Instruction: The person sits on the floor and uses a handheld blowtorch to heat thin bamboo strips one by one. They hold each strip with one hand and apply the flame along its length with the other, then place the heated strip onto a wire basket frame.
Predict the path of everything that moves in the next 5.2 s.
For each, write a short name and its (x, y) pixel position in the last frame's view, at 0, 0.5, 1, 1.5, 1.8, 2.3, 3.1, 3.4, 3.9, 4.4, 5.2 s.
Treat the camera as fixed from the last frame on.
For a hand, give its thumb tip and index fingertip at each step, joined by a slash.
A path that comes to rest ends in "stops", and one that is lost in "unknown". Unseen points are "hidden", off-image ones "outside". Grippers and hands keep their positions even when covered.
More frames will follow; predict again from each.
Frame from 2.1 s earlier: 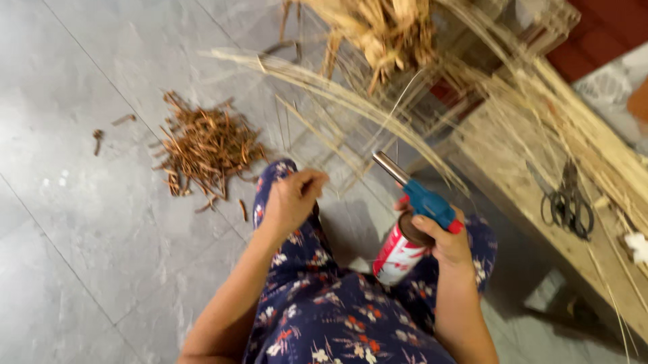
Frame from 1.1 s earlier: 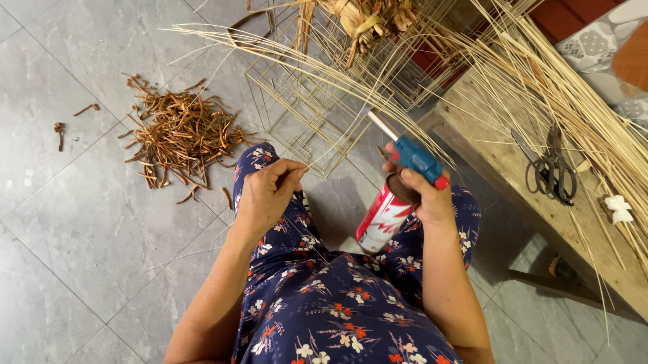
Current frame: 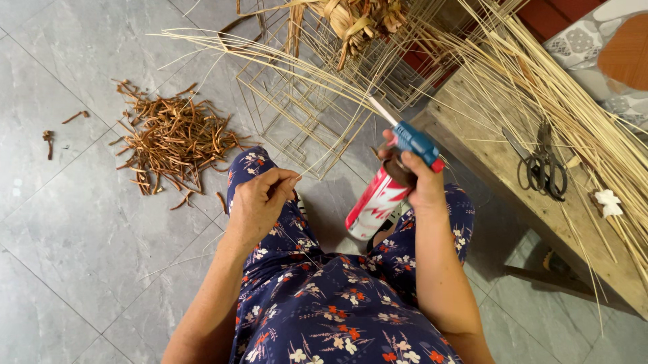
blue blowtorch with red and white gas canister: (397, 172) (383, 178) (411, 167) (427, 163) (435, 161) (410, 166) (391, 199) (373, 208) (407, 208) (408, 208) (404, 218)
thin pale bamboo strip: (304, 174) (328, 171) (336, 156) (363, 148) (345, 149) (336, 152) (291, 220) (337, 176) (310, 154) (309, 159) (307, 161)
left hand: (293, 181)/(295, 176) (316, 179)/(318, 174) (286, 177)/(289, 175) (246, 172)/(252, 170) (162, 180)/(165, 175) (269, 213)/(275, 205) (230, 130)/(238, 138) (330, 181)/(338, 186) (302, 160)/(307, 157) (300, 166)/(304, 159) (298, 167)/(303, 162)
right hand: (404, 156)/(397, 133) (391, 170)/(382, 134) (424, 152)/(418, 115) (443, 148)/(438, 110) (450, 146)/(446, 109) (424, 157)/(420, 116) (401, 197)/(391, 153) (379, 210)/(366, 169) (412, 206)/(403, 175) (412, 205)/(404, 173) (407, 220)/(392, 186)

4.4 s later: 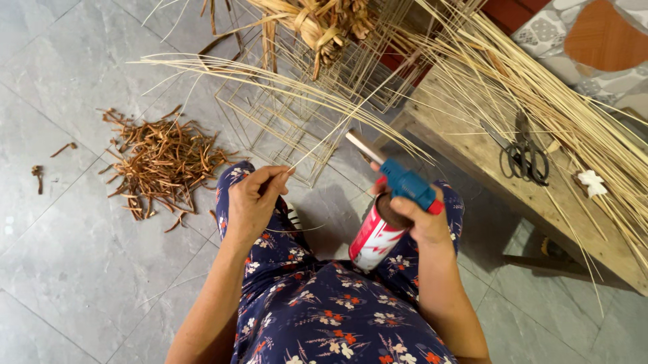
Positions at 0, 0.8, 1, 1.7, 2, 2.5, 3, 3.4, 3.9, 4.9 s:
blue blowtorch with red and white gas canister: (394, 207) (391, 217) (391, 215) (392, 188) (393, 196) (398, 201) (407, 198) (392, 216) (403, 203) (377, 213)
thin pale bamboo strip: (294, 168) (292, 170) (293, 170) (329, 177) (307, 171) (296, 166) (292, 167) (292, 164) (285, 176) (321, 173)
left hand: (285, 175)/(289, 169) (284, 176)/(288, 172) (286, 176)/(290, 172) (321, 186)/(322, 181) (297, 178)/(300, 176) (290, 174)/(295, 172) (286, 177)/(290, 174) (287, 175)/(293, 173) (277, 188)/(285, 184) (316, 182)/(323, 179)
right hand: (397, 204)/(387, 173) (393, 219)/(377, 187) (391, 213)/(379, 181) (395, 181)/(385, 148) (397, 191)/(387, 160) (400, 194)/(394, 166) (410, 188)/(406, 163) (395, 210)/(384, 182) (406, 194)/(401, 167) (381, 207)/(368, 179)

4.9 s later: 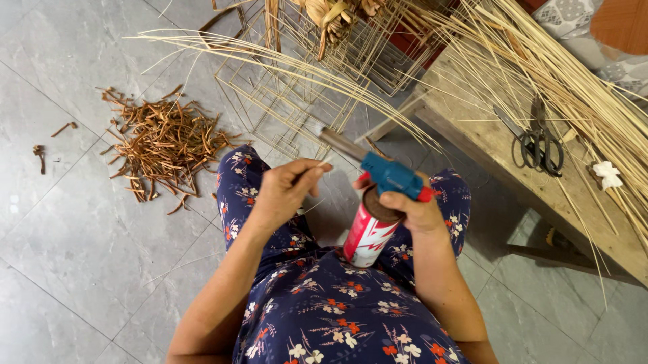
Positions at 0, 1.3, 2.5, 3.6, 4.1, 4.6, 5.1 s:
blue blowtorch with red and white gas canister: (381, 203) (384, 202) (396, 207) (415, 197) (417, 194) (415, 189) (418, 193)
thin pale bamboo strip: (324, 161) (299, 149) (208, 71) hidden outside outside hidden
left hand: (318, 170)/(326, 167) (297, 158)/(308, 159) (173, 64)/(183, 38) outside outside outside outside
right hand: (386, 197)/(373, 168) (385, 197)/(374, 167) (395, 199)/(387, 172) (417, 186)/(407, 165) (420, 186)/(406, 167) (418, 181)/(405, 164) (422, 181)/(415, 163)

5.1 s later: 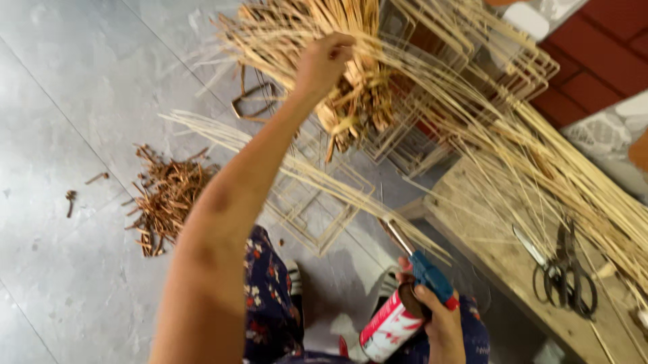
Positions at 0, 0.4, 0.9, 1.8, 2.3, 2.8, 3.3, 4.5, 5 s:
blue blowtorch with red and white gas canister: (413, 300) (408, 309) (403, 309) (410, 313) (416, 324) (416, 330) (410, 356) (487, 331) (510, 331)
thin pale bamboo strip: hidden hidden (304, 166) (246, 190) (265, 219) (301, 239) (312, 245) (340, 241) (340, 241)
left hand: (349, 51)/(352, 41) (292, 132)/(291, 128) (306, 175)/(307, 170) (307, 179)/(317, 171) (252, 230)/(260, 223) (276, 258)/(288, 253) (275, 272)/(286, 262) (261, 281)/(271, 273) (261, 283)/(272, 274)
right hand: (418, 289)/(415, 261) (411, 300)/(409, 269) (405, 300)/(403, 269) (417, 309)/(412, 271) (429, 326)/(417, 282) (427, 329)/(423, 286) (416, 357)/(416, 309) (504, 330)/(509, 293) (539, 332)/(543, 295)

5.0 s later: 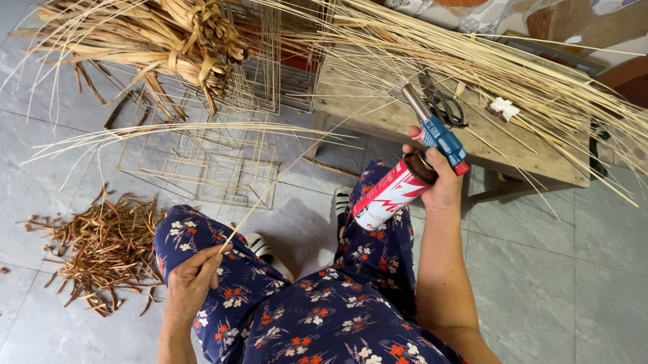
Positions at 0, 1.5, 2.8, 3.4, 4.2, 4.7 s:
blue blowtorch with red and white gas canister: (418, 167) (360, 210) (419, 147) (358, 205) (341, 212) (336, 221)
thin pale bamboo strip: (269, 186) (237, 224) (248, 213) (238, 221) stops
right hand: (431, 152)/(427, 128) (360, 206)/(349, 177) (428, 132)/(420, 112) (360, 199)/(347, 171) (339, 208)/(328, 182) (334, 218)/(319, 191)

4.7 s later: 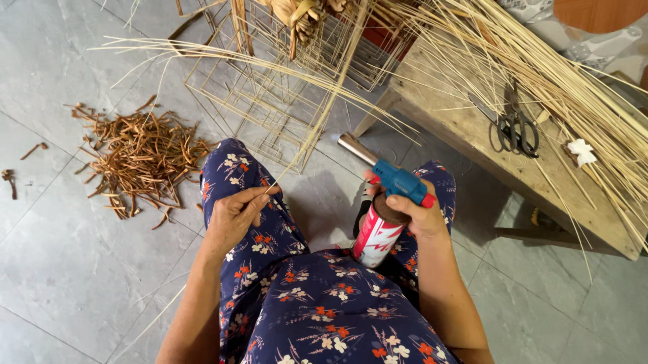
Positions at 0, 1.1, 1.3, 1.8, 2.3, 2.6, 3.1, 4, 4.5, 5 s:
blue blowtorch with red and white gas canister: (390, 206) (443, 117) (447, 113) (424, 160) (407, 201) (417, 216) (419, 217) (400, 219) (416, 210) (397, 215)
thin pale bamboo strip: (283, 173) (297, 173) (296, 176) (293, 180) (299, 171) (337, 157) (349, 154) (324, 161) (319, 162) (327, 156)
left hand: (266, 197)/(274, 189) (266, 204)/(275, 195) (267, 204)/(275, 196) (267, 205)/(276, 197) (281, 190)/(290, 183) (327, 167)/(338, 159) (345, 161)/(351, 143) (318, 167)/(321, 157) stops
right hand: (391, 202)/(380, 172) (454, 97)/(452, 79) (458, 89)/(458, 75) (434, 146)/(426, 120) (411, 194)/(398, 166) (423, 210)/(412, 177) (421, 203)/(416, 179) (397, 212)/(390, 186) (417, 197)/(415, 172) (395, 206)/(388, 181)

